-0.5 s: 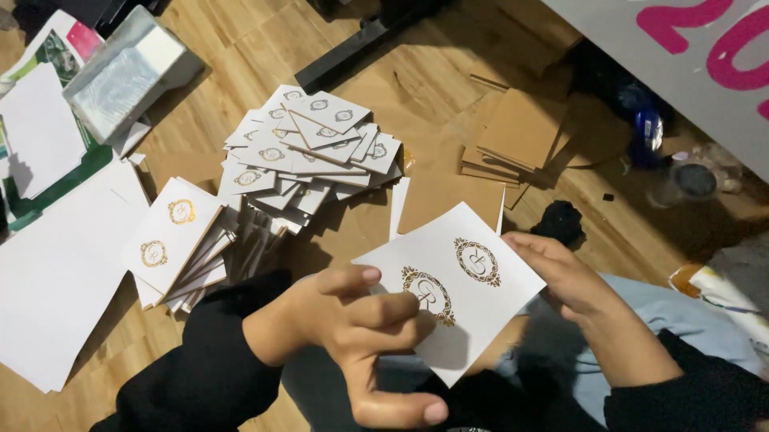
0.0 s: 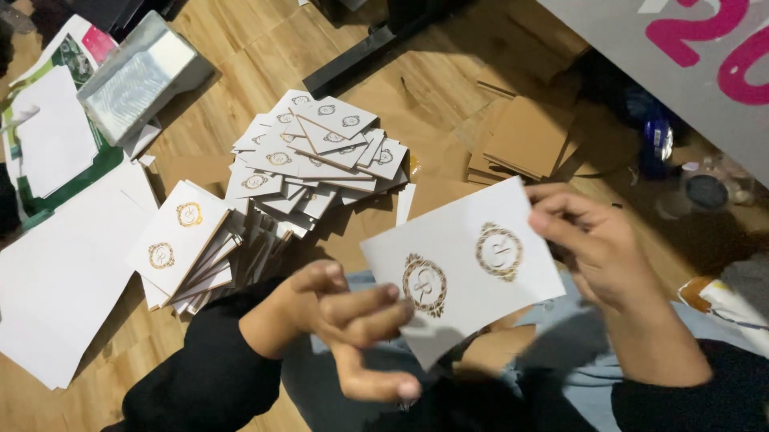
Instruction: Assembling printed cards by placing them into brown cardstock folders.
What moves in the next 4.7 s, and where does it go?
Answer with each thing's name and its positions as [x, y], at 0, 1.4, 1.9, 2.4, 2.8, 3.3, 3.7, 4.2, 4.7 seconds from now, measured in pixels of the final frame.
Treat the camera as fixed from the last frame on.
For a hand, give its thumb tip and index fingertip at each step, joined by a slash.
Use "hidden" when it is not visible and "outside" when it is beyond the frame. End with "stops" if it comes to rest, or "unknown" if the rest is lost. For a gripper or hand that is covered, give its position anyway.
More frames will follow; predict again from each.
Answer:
white card with two gold monograms: [463, 269] [478, 202] [458, 214] [454, 205] [455, 206] [456, 208] [454, 209] [458, 210] [449, 212]
left hand: [397, 325]/[407, 380] [403, 185]/[374, 148] [420, 198]/[421, 191] [418, 191]/[422, 182] [420, 191]/[421, 182] [419, 194]/[419, 183] [413, 188]/[382, 167] [449, 210]/[455, 177] [399, 174]/[413, 153]
right hand: [531, 222]/[533, 225] [576, 229]/[574, 224] [514, 222]/[514, 226] [508, 215]/[507, 219] [507, 215]/[509, 222] [508, 218]/[513, 225] [510, 214]/[530, 209] [473, 218]/[500, 182] [539, 182]/[555, 171]

